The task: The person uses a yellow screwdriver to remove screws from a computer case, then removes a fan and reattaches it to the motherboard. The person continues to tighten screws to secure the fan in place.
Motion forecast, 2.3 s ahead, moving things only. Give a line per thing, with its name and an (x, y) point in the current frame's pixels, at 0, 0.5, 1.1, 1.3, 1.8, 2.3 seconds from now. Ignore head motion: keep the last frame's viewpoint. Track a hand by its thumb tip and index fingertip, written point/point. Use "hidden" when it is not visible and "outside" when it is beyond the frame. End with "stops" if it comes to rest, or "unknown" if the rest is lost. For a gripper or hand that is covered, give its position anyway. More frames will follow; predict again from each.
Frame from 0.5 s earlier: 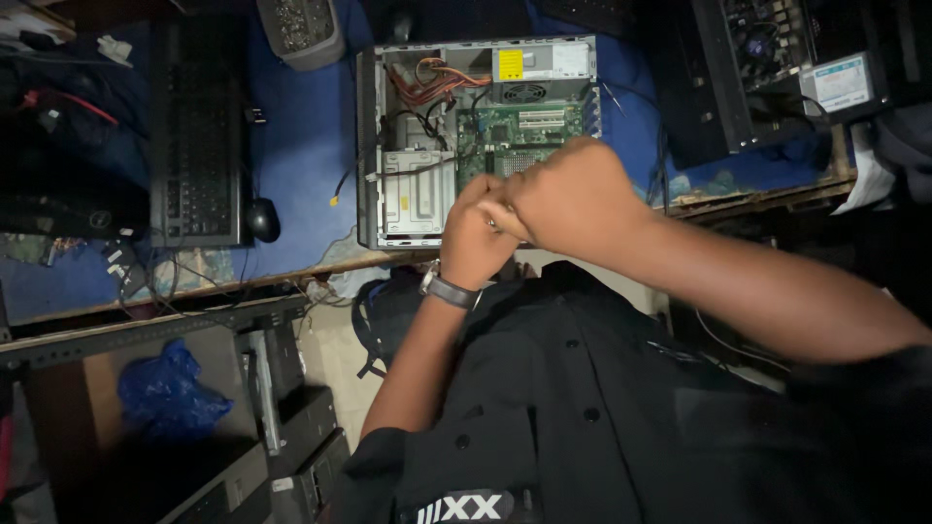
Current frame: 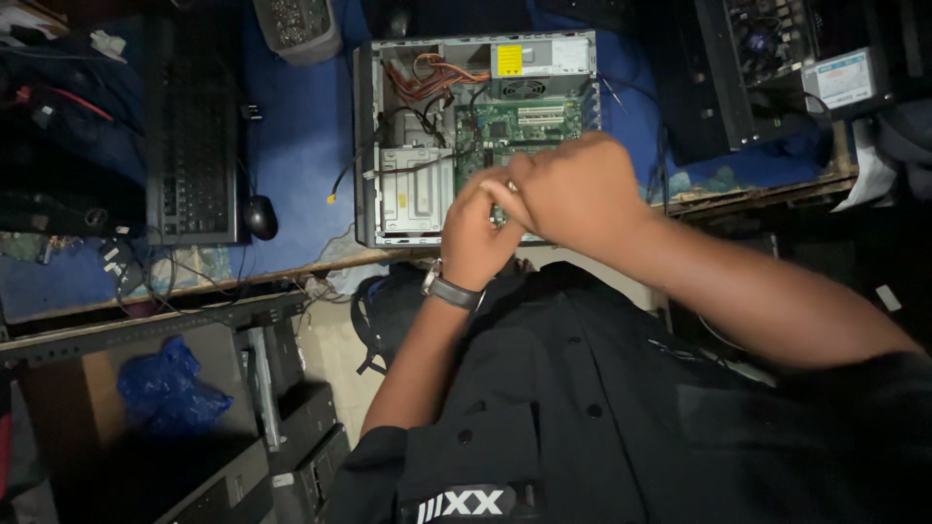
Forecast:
yellow screwdriver: (511, 191) (510, 190) (507, 201) (495, 206) (510, 208) (504, 213)
left hand: (519, 208)/(513, 185) (525, 215)/(521, 192) (516, 219)/(515, 201) (511, 213)/(509, 183) (514, 216)/(511, 192) (524, 220)/(515, 204)
right hand: (497, 197)/(532, 182) (510, 211)/(530, 183) (498, 210)/(528, 189) (518, 217)/(520, 183) (504, 221)/(528, 195) (514, 211)/(524, 195)

